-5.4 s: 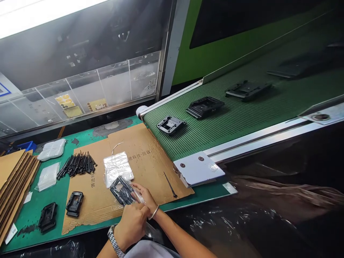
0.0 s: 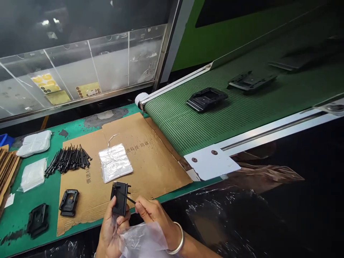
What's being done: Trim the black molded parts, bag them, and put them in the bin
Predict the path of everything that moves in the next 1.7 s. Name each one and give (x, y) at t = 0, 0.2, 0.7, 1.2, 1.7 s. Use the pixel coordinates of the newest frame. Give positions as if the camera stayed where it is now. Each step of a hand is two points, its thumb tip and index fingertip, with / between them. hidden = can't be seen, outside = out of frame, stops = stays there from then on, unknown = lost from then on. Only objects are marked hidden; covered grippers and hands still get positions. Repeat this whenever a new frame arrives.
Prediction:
black molded part: (120, 198) (123, 200) (136, 220) (148, 240) (149, 239)
thin black trimming stick: (133, 202) (127, 216) (142, 198) (148, 231) (159, 240)
clear plastic bag: (143, 240) (147, 246) outside outside outside
left hand: (117, 197)/(123, 210) (119, 197)/(122, 214) (132, 217)/(135, 232) (140, 233)/(141, 240) (143, 236)/(143, 240)
right hand: (135, 204)/(138, 216) (136, 219)/(142, 228) (150, 202)/(157, 213) (160, 230)/(171, 238) (172, 246)/(181, 256)

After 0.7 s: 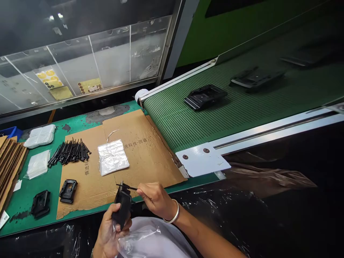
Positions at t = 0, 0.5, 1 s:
black molded part: (123, 206) (133, 224) (134, 223)
thin black trimming stick: (132, 188) (134, 217) (143, 225)
clear plastic bag: (139, 239) outside outside
left hand: (121, 204)/(122, 216) (127, 219)/(128, 225) (129, 221)/(129, 224)
right hand: (137, 192)/(143, 202) (142, 215)/(152, 224) (150, 229)/(159, 239)

